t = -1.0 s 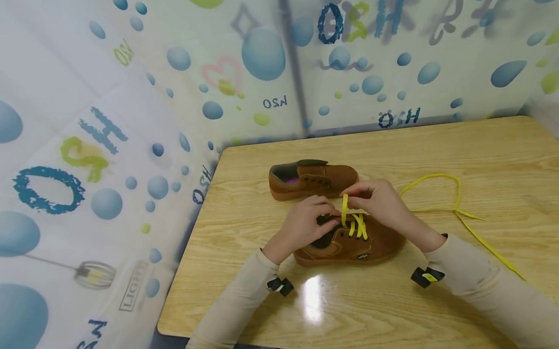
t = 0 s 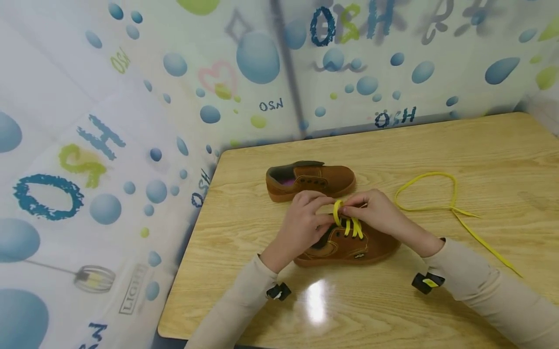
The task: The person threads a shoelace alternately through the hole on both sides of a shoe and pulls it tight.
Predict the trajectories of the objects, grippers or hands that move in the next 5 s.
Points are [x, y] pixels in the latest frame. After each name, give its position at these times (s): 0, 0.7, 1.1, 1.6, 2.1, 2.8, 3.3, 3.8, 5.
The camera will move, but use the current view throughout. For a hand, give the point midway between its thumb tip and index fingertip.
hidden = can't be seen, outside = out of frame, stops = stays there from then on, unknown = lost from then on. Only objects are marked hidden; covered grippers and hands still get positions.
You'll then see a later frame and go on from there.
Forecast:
left hand: [330, 222] [331, 224] [325, 235] [314, 248] [300, 250] [287, 254] [278, 247] [284, 227] [333, 240]
right hand: [337, 211] [336, 212] [338, 206] [335, 207] [336, 216] [337, 226] [339, 226] [348, 226] [329, 209]

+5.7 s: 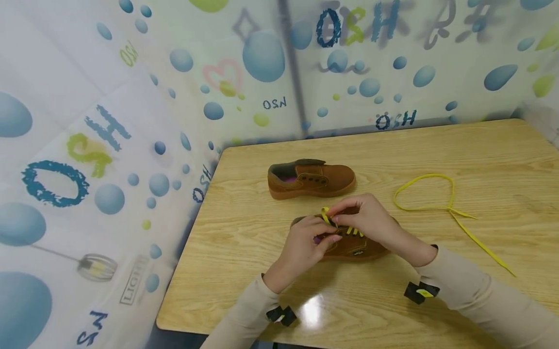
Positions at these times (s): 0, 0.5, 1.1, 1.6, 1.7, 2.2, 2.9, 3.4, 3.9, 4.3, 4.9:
left hand: [335, 236] [335, 237] [335, 237] [337, 237] [336, 237] [347, 237] [332, 240] [317, 232] [313, 230] [319, 212] [325, 214]
right hand: [326, 217] [326, 216] [328, 216] [330, 220] [330, 221] [335, 218] [349, 272] [340, 283] [345, 264] [342, 222] [332, 193]

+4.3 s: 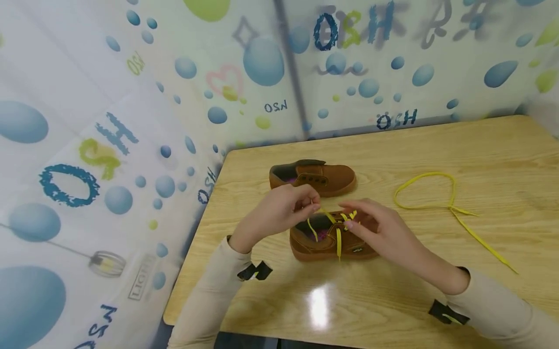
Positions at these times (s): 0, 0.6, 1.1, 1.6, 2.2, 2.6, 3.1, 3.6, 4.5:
yellow shoelace: [340, 220] [346, 219] [346, 222] [347, 232] [344, 234] [342, 235] [339, 234] [338, 232] [337, 221]
left hand: [315, 210] [322, 212] [329, 213] [329, 211] [329, 211] [330, 211] [329, 208] [329, 207] [304, 173]
right hand: [337, 219] [327, 191] [328, 194] [335, 223] [333, 224] [332, 224] [331, 222] [339, 221] [342, 224]

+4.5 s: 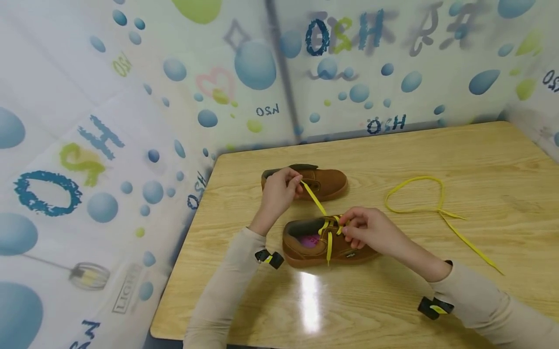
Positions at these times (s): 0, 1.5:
yellow shoelace: [330, 225] [348, 231]
left hand: [297, 178] [303, 246]
right hand: [336, 228] [358, 234]

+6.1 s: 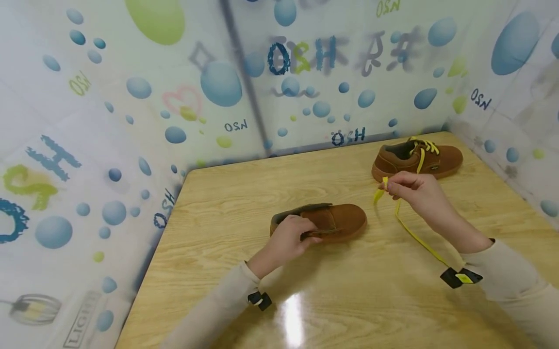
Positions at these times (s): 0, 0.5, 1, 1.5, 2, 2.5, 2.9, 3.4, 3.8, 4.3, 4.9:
yellow shoelace: [397, 211] [372, 229] [367, 262] [369, 268] [366, 273] [361, 274] [356, 274] [355, 271] [353, 270] [352, 271] [345, 240]
left hand: [315, 238] [327, 229] [327, 219] [333, 222] [334, 225] [332, 222] [332, 211] [331, 202] [329, 228] [329, 232] [330, 235]
right hand: [379, 184] [362, 207] [346, 249] [347, 249] [343, 248] [340, 246] [339, 246] [333, 213] [331, 208] [329, 212] [325, 176]

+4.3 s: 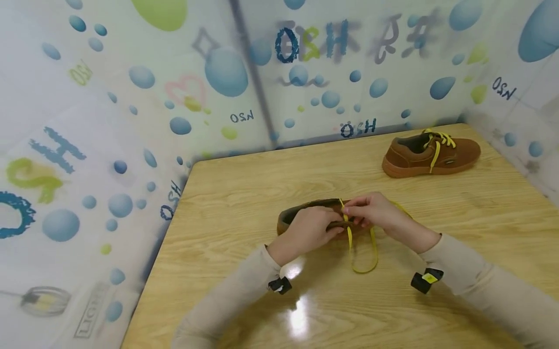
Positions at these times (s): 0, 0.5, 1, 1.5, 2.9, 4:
yellow shoelace: [361, 269] [354, 237] [353, 234] [356, 236] [359, 248] [353, 268]
left hand: [338, 229] [339, 232] [334, 219] [354, 247] [372, 276] [329, 204]
right hand: [337, 208] [334, 171] [329, 164] [330, 163] [326, 158] [329, 151]

